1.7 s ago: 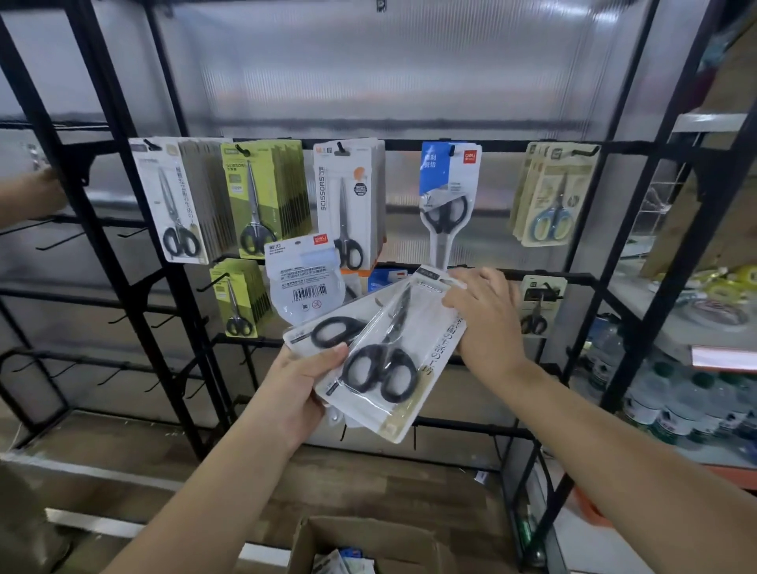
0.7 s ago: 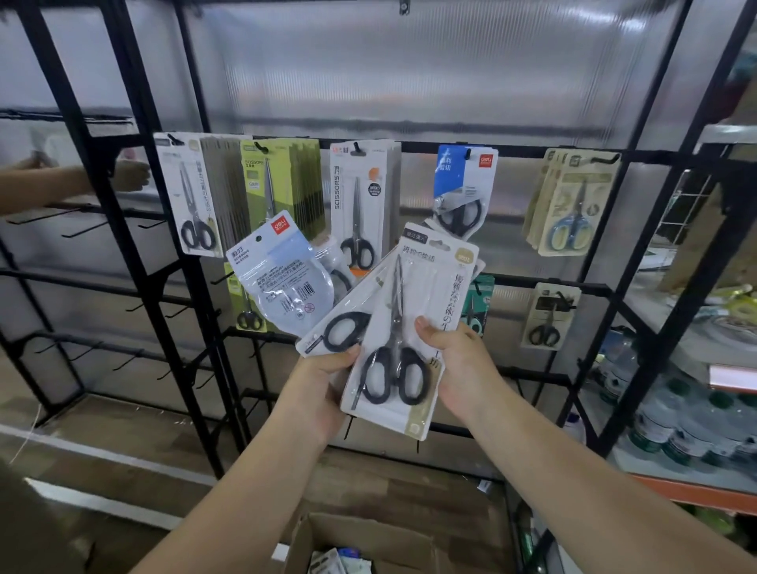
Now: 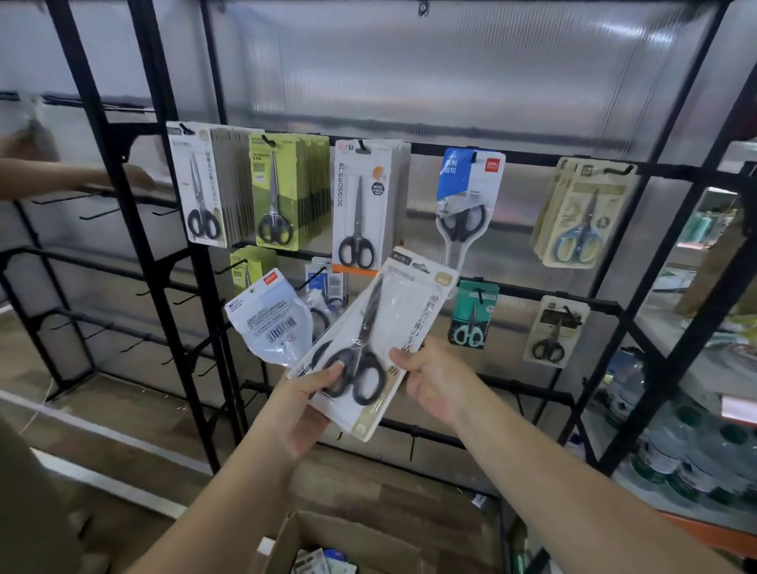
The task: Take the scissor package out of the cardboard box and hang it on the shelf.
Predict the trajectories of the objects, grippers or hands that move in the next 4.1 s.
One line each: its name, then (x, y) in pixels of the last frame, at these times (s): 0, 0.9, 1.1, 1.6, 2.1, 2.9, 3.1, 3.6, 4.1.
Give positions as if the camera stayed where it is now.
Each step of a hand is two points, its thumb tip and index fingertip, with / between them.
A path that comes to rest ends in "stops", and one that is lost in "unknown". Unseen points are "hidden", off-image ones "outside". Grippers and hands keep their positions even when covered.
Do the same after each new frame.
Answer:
white scissor package: (381, 341) (235, 254) (195, 200) (165, 178) (145, 126) stops
white scissor package: (325, 349) (202, 255) (148, 212) (127, 182) (135, 192) (183, 201) (176, 202) (160, 208) (148, 219)
blue and white scissor package: (317, 310) (136, 219) (71, 178) (49, 149) (58, 158) hidden hidden hidden (150, 180)
blue and white scissor package: (272, 317) (117, 245) (55, 204) (47, 175) (58, 184) (123, 170) (118, 173) (111, 175) (105, 195)
left hand: (350, 369)/(355, 342) (182, 300)/(187, 284) (128, 256)/(134, 240) (116, 225)/(111, 212) (118, 231)/(126, 215) (155, 208)/(180, 205) (145, 204)/(178, 204) (161, 224)/(182, 220) (140, 228)/(173, 241)
right hand: (382, 358)/(374, 330) (246, 238)/(256, 234) (217, 189)/(234, 173) (193, 168)/(206, 135) (213, 214)/(221, 174) (191, 213)/(192, 191) (184, 214)/(180, 190) (164, 197)/(170, 193) (201, 204)/(198, 189)

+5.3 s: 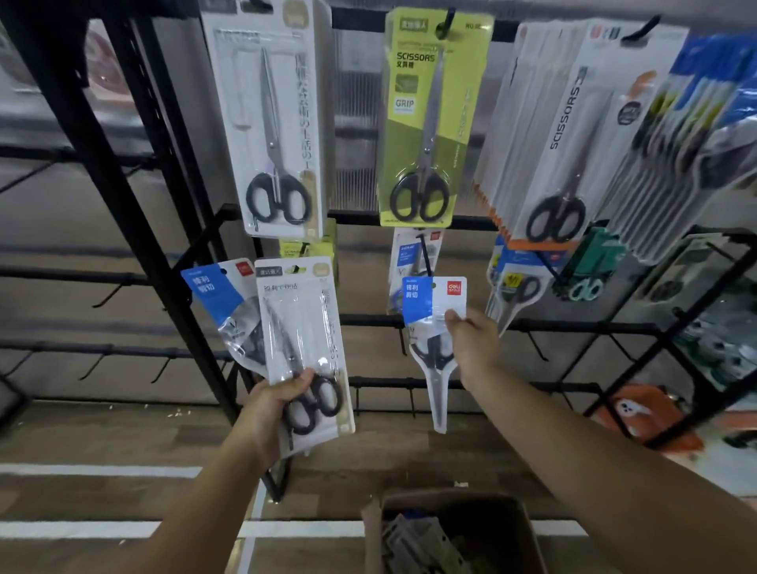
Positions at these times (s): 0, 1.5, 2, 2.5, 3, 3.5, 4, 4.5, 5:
white scissor package: (304, 353) (465, 366) (550, 356) (570, 346) (482, 358) (481, 370) (487, 365) (494, 346) (521, 285)
blue and white scissor package: (434, 337) (599, 316) outside outside outside outside outside hidden hidden
blue and white scissor package: (231, 314) (535, 315) (697, 299) outside outside outside outside outside outside
left hand: (315, 375)/(325, 377) (471, 385)/(494, 388) (554, 393)/(568, 401) (593, 379)/(564, 367) (502, 379)/(490, 371) (491, 393)/(494, 387) (503, 386)/(504, 383) (503, 370)/(496, 365) (522, 316)/(506, 292)
right hand: (448, 316)/(443, 311) (574, 297)/(564, 269) (535, 305)/(546, 309) (581, 260)/(563, 282) (591, 320)/(582, 316) (584, 311)/(590, 278) (575, 300)/(576, 276) (560, 300)/(553, 286) (533, 263)/(520, 253)

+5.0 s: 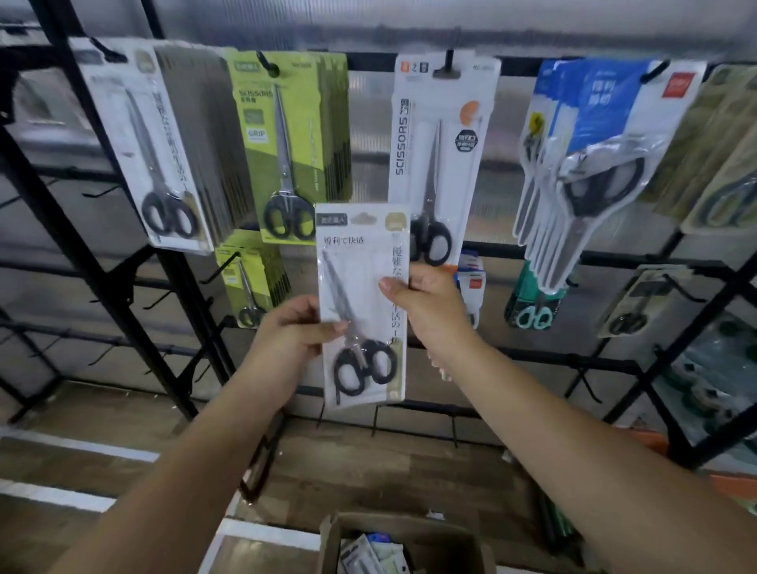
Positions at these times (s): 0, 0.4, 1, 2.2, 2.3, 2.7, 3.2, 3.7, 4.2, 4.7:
white scissor package: (363, 304) (370, 264) (396, 280) (409, 266) (411, 266) (401, 274) (398, 285) (421, 288) (423, 284) (420, 260)
left hand: (347, 334)/(347, 310) (340, 283)/(317, 267) (363, 291)/(372, 260) (392, 273)/(388, 245) (388, 266)/(383, 246) (352, 256)/(354, 252) (344, 281)/(349, 261) (387, 272)/(371, 247) (388, 254)/(415, 230) (395, 308)/(372, 318)
right hand: (381, 284)/(374, 273) (390, 236)/(385, 232) (416, 254)/(408, 249) (424, 243)/(421, 230) (427, 241)/(423, 232) (419, 254)/(415, 234) (415, 265)/(411, 247) (437, 263)/(432, 247) (433, 247)/(425, 231) (434, 223)/(435, 211)

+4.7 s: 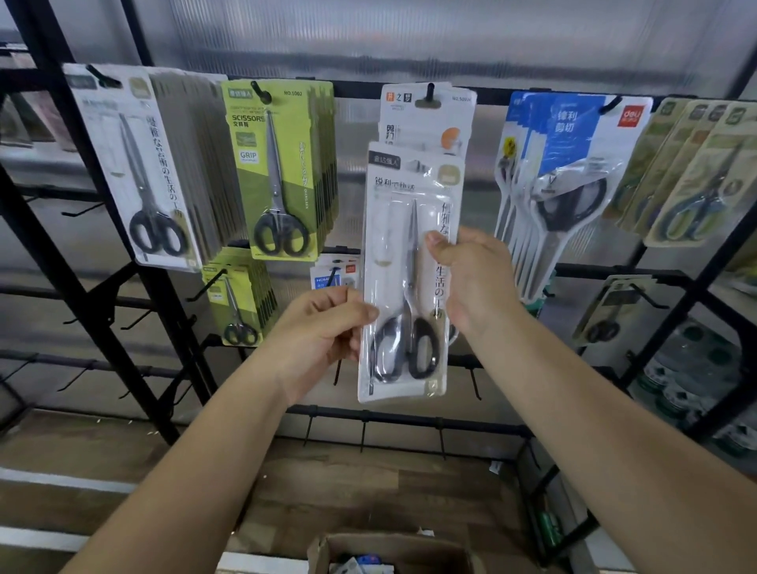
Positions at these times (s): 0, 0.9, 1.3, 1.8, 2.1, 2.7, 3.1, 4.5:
white scissor package: (409, 272) (397, 226) (390, 224) (411, 229) (424, 225) (416, 224) (419, 223) (407, 244)
left hand: (386, 319)/(365, 328) (345, 343)/(346, 319) (352, 311)/(365, 304) (382, 333)/(388, 326) (380, 338)/(378, 331) (365, 325)/(366, 332) (355, 323)/(344, 323) (328, 318)/(325, 308)
right hand: (420, 238)/(422, 227) (416, 201)/(411, 196) (414, 189)/(440, 236) (434, 198)/(427, 193) (439, 208)/(437, 196) (421, 228)/(424, 211) (429, 222)/(436, 209) (446, 217)/(499, 153)

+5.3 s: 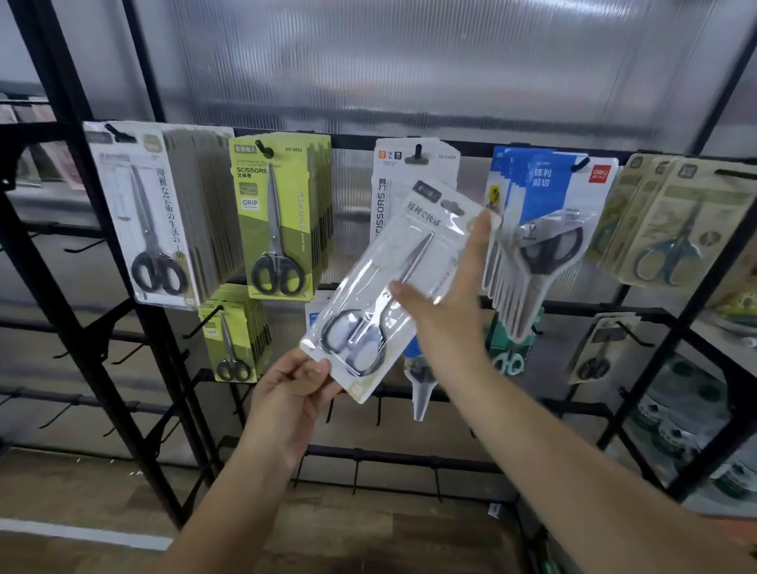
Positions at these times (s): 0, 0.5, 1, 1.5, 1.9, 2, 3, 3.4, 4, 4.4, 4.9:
white scissor package: (396, 288) (240, 264) (129, 235) (138, 219) (134, 225) (142, 224) hidden hidden hidden hidden hidden
left hand: (334, 367)/(328, 356) (236, 353)/(219, 341) (87, 286)/(84, 264) (85, 269)/(86, 253) (47, 234)/(65, 219) (82, 267)/(94, 266) outside unknown
right hand: (392, 286)/(476, 211) (249, 314)/(247, 207) (122, 264)/(135, 160) (116, 258)/(144, 167) (107, 245)/(149, 164) (131, 279)/(149, 190) outside/(454, 568) outside outside outside outside

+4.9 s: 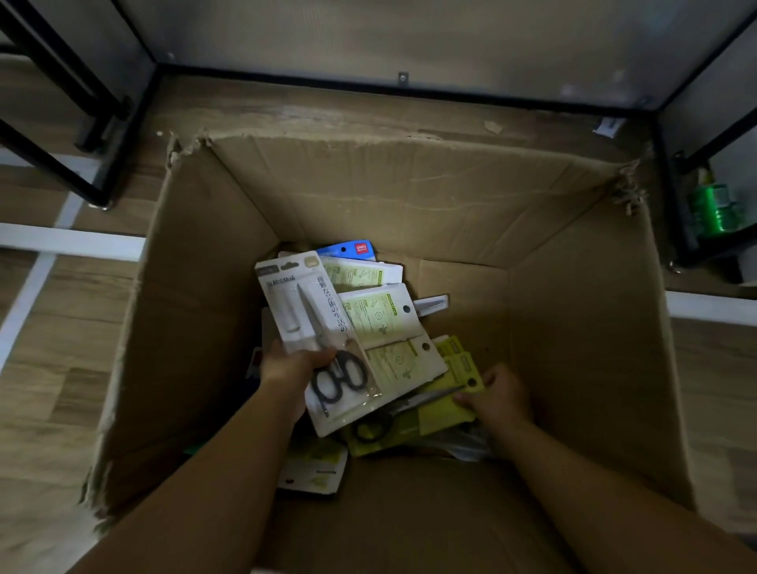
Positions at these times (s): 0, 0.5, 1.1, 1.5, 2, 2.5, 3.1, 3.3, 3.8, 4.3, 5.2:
green scissor package: (416, 408) (674, 405) hidden hidden hidden hidden hidden hidden hidden hidden hidden
left hand: (338, 353)/(313, 335) (58, 419)/outside unknown
right hand: (452, 397)/(475, 384) outside unknown

